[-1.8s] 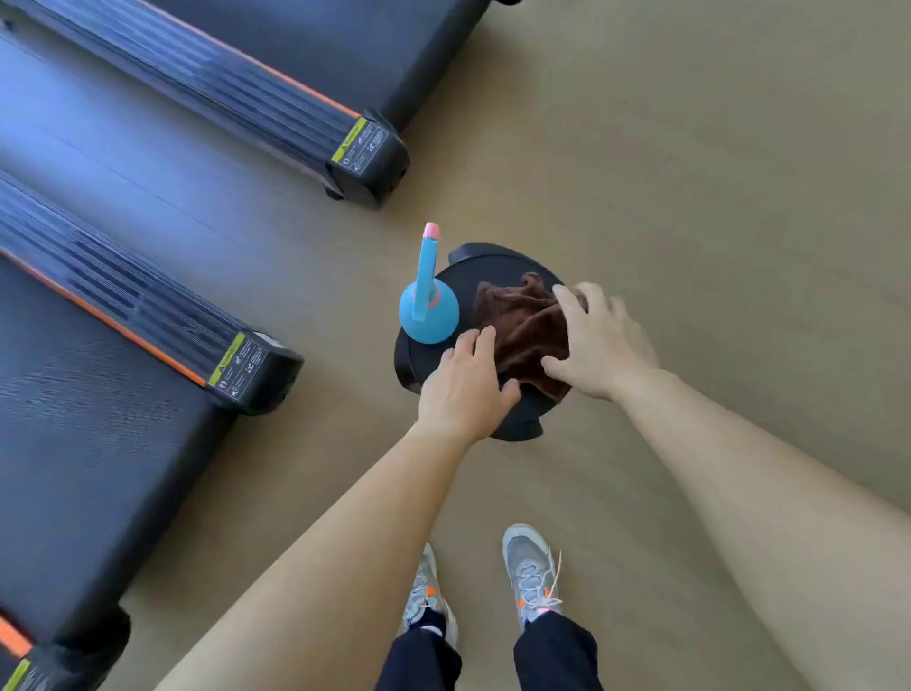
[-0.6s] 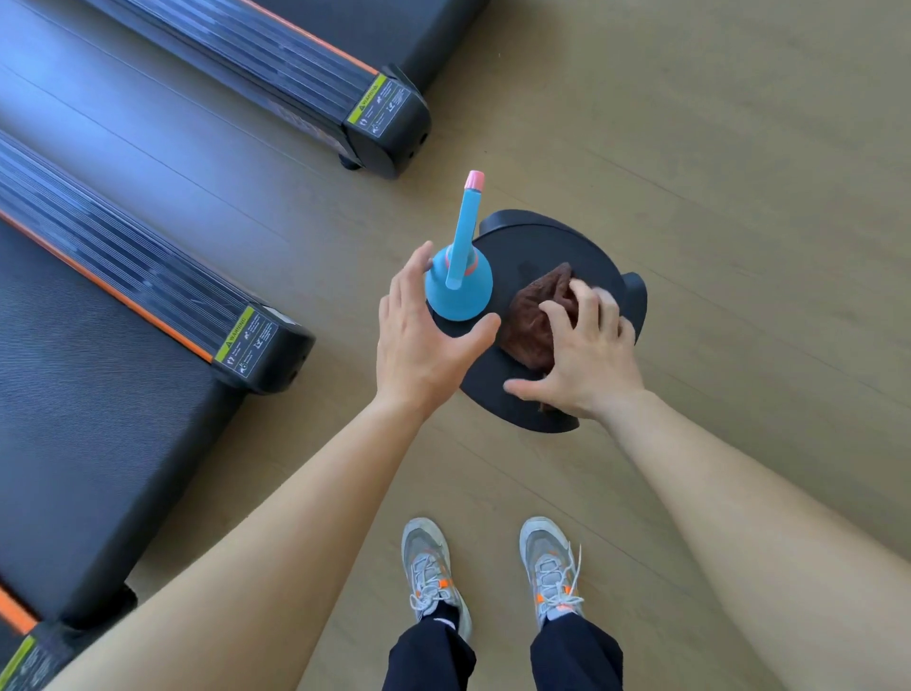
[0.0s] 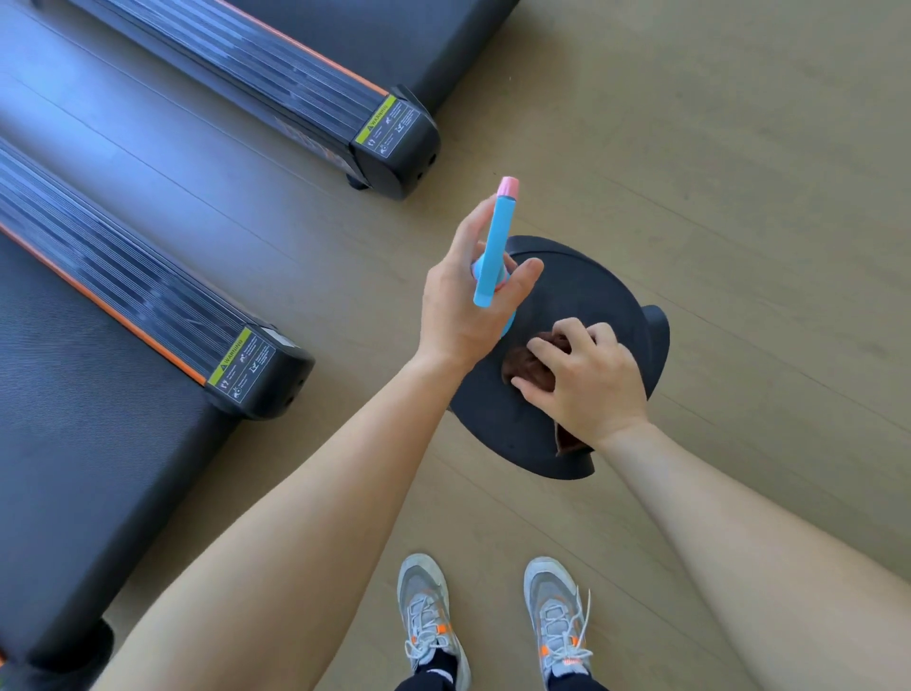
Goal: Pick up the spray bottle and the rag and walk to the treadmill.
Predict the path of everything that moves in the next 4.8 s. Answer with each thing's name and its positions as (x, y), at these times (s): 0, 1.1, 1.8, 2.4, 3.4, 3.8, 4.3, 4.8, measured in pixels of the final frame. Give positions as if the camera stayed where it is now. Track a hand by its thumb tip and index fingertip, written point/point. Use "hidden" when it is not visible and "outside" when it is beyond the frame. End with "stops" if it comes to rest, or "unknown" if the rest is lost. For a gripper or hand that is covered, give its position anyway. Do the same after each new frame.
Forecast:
blue spray bottle: (492, 278) hidden hidden hidden hidden hidden outside outside
brown rag: (545, 373) hidden hidden hidden hidden hidden hidden outside

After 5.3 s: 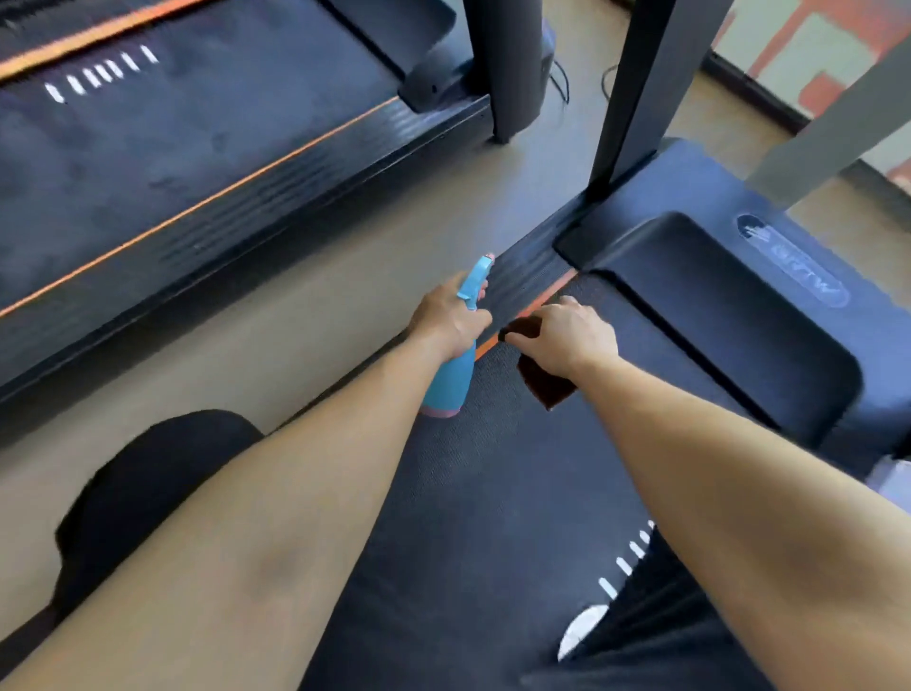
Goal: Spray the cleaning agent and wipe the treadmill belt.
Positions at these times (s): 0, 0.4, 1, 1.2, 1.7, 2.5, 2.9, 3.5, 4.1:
blue spray bottle: (453, 363) (514, 367) (543, 369) (537, 367) (537, 368) (512, 357) (510, 337) (504, 342) (507, 348)
brown rag: (538, 363) (586, 349) (616, 352) (615, 352) (597, 370) (592, 295) (567, 310) (579, 291) (557, 320)
left hand: (480, 314)/(488, 298) (543, 339)/(553, 317) (570, 343)/(574, 336) (568, 344)/(570, 336) (571, 349)/(565, 350) (540, 339)/(562, 320) (531, 318)/(552, 303) (528, 321)/(547, 304) (531, 327)/(547, 320)
right hand: (504, 333)/(529, 325) (570, 325)/(583, 321) (607, 354)/(621, 342) (605, 355)/(621, 341) (586, 373)/(605, 360) (587, 287)/(601, 284) (563, 311)/(574, 302) (571, 294)/(586, 290) (552, 327)/(566, 319)

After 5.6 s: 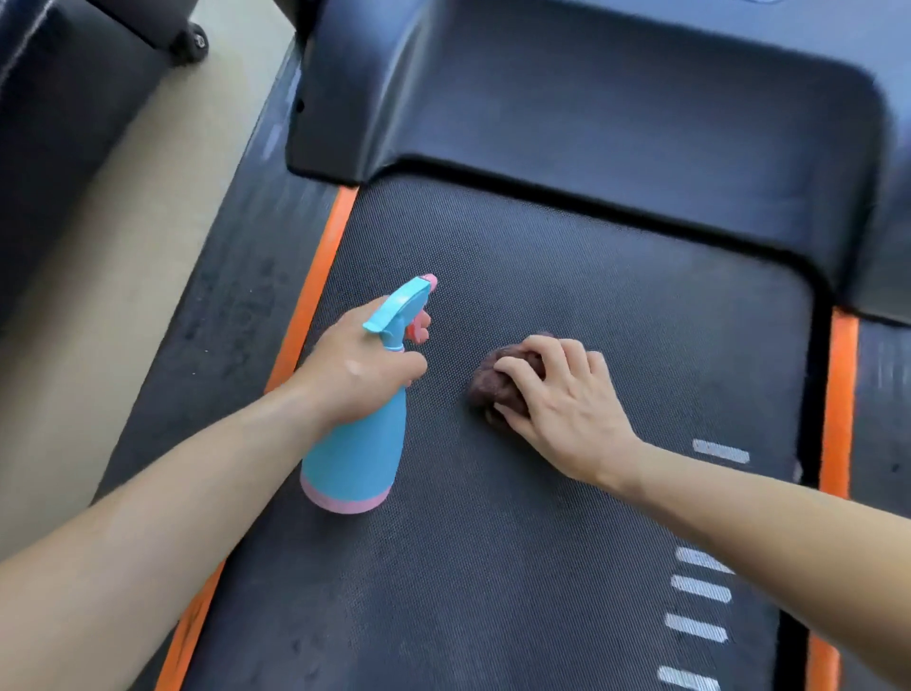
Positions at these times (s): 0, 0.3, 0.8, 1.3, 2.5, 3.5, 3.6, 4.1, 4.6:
blue spray bottle: (362, 422) (442, 430) (536, 436) (581, 430) (548, 407) (488, 411) (470, 409) (404, 420) (409, 458)
brown rag: (507, 380) (596, 420) (641, 435) (644, 459) (648, 380) (608, 354) (616, 294) (555, 284) (580, 419)
left hand: (418, 362)/(438, 313) (513, 387)/(520, 354) (629, 412)/(636, 367) (673, 412)/(665, 390) (605, 359)/(621, 344) (546, 360)/(560, 337) (527, 358)/(545, 337) (473, 378)/(485, 351) (485, 418)/(479, 407)
right hand: (501, 405)/(510, 364) (586, 435)/(602, 400) (639, 428)/(662, 410) (641, 452)/(665, 432) (641, 382)/(661, 359) (598, 353)/(621, 325) (615, 286)/(646, 270) (550, 283)/(575, 261) (569, 423)/(598, 399)

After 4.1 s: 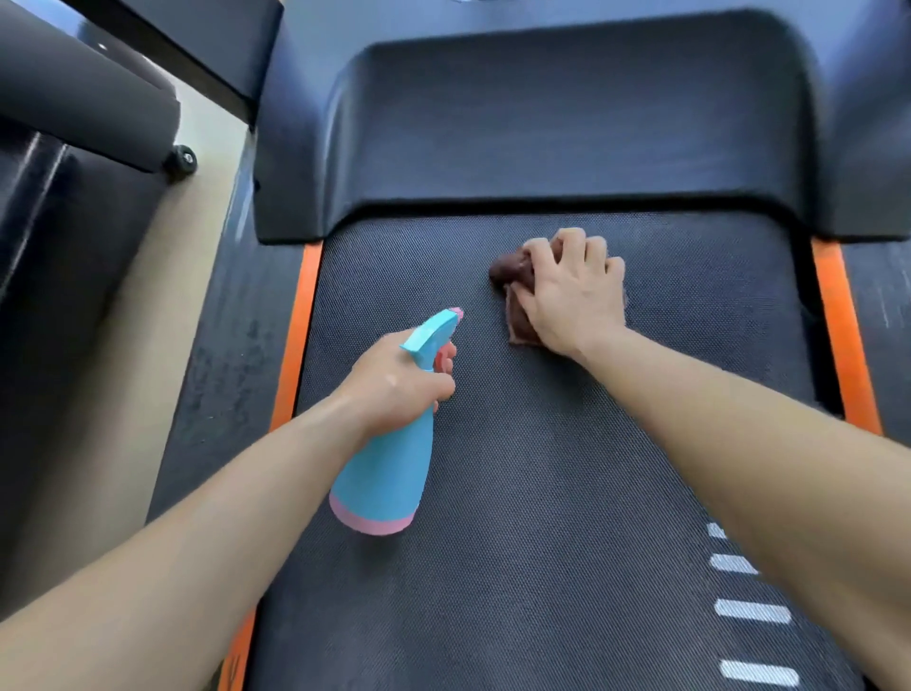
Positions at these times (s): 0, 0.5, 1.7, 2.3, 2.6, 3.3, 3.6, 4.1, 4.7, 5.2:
blue spray bottle: (390, 442) (397, 477) (314, 475) (292, 474) (294, 472) (344, 456) (370, 457) (482, 443) (626, 487) (566, 523)
brown rag: (524, 285) (575, 409) (459, 340) (419, 296) (409, 363) (449, 317) (504, 358) (594, 392) (731, 516) (722, 514)
left hand: (446, 387)/(458, 361) (462, 423)/(458, 415) (360, 411)/(374, 372) (321, 411)/(338, 376) (325, 409)/(338, 384) (384, 393)/(400, 353) (419, 396)/(439, 340) (544, 392)/(568, 329) (730, 454)/(705, 448) (675, 493)/(654, 464)
right hand: (517, 285)/(537, 259) (563, 415)/(589, 385) (449, 327)/(465, 298) (407, 295)/(430, 268) (398, 397)/(426, 351) (442, 326)/(467, 299) (499, 375)/(520, 348) (584, 410)/(606, 387) (716, 530)/(743, 496) (705, 527)/(730, 495)

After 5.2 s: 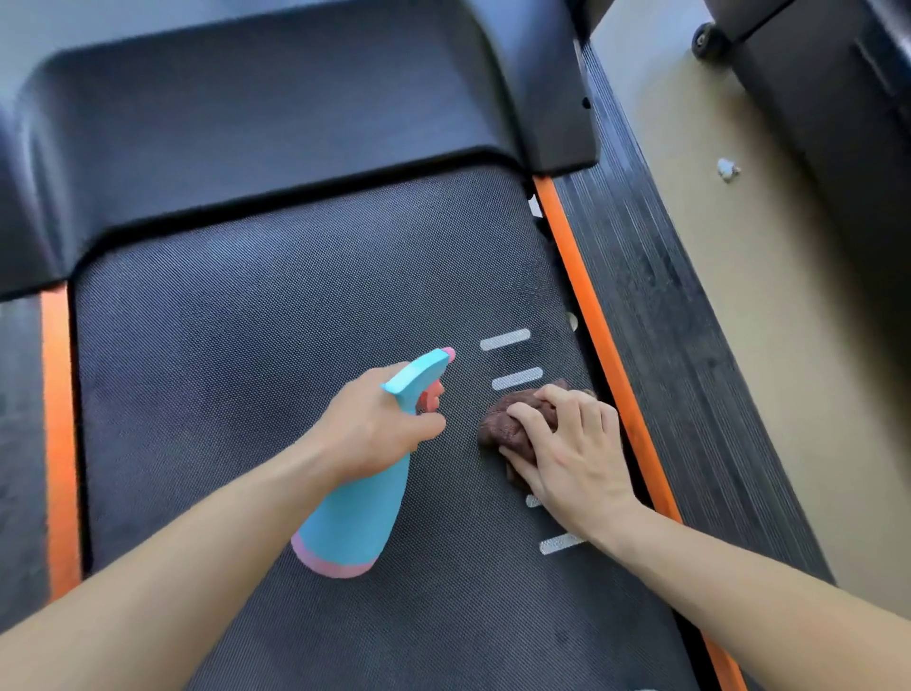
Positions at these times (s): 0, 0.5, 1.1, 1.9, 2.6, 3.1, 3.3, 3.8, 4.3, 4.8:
blue spray bottle: (363, 483) (354, 397) (317, 415) (303, 445) (416, 505) (423, 619) (420, 663) outside outside (348, 598)
brown rag: (517, 426) (473, 225) (469, 215) (428, 377) (534, 536) (564, 575) (561, 576) (562, 579) (557, 567) (511, 347)
left hand: (443, 423)/(438, 404) (385, 343)/(398, 294) (348, 357)/(362, 312) (340, 386)/(354, 341) (458, 449)/(490, 401) (484, 562)/(498, 516) (485, 600)/(497, 550) (445, 626)/(441, 626) (420, 666)/(417, 635) (385, 524)/(408, 451)
right hand: (505, 442)/(521, 409) (461, 227)/(478, 203) (461, 214)/(483, 195) (426, 392)/(441, 365) (522, 551)/(547, 521) (552, 586)/(586, 567) (550, 587)/(581, 560) (550, 587)/(579, 561) (544, 574)/(578, 551) (497, 347)/(524, 322)

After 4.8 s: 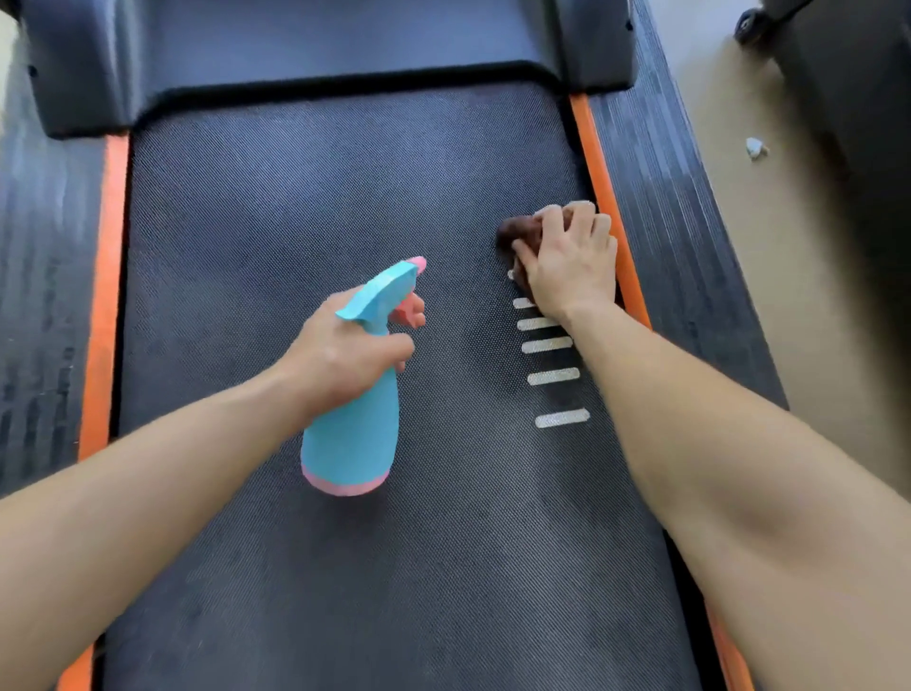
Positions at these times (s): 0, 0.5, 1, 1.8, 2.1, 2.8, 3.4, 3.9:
blue spray bottle: (359, 402) (370, 411) (341, 434) (277, 497) (278, 523) (178, 624) (166, 539) (182, 521)
brown rag: (530, 244) (536, 275) (489, 311) (451, 417) (460, 469) (402, 459) (353, 406) (322, 420)
left hand: (399, 347)/(429, 278) (422, 359)/(454, 294) (384, 374)/(411, 320) (339, 417)/(353, 376) (363, 433)/(367, 377) (268, 519)/(261, 506) (227, 436)/(218, 377) (233, 431)/(234, 408)
right hand: (517, 240)/(545, 222) (530, 267)/(559, 254) (479, 309)/(502, 290) (445, 427)/(469, 402) (448, 479)/(473, 455) (390, 464)/(418, 433) (341, 424)/(362, 394) (314, 439)/(333, 407)

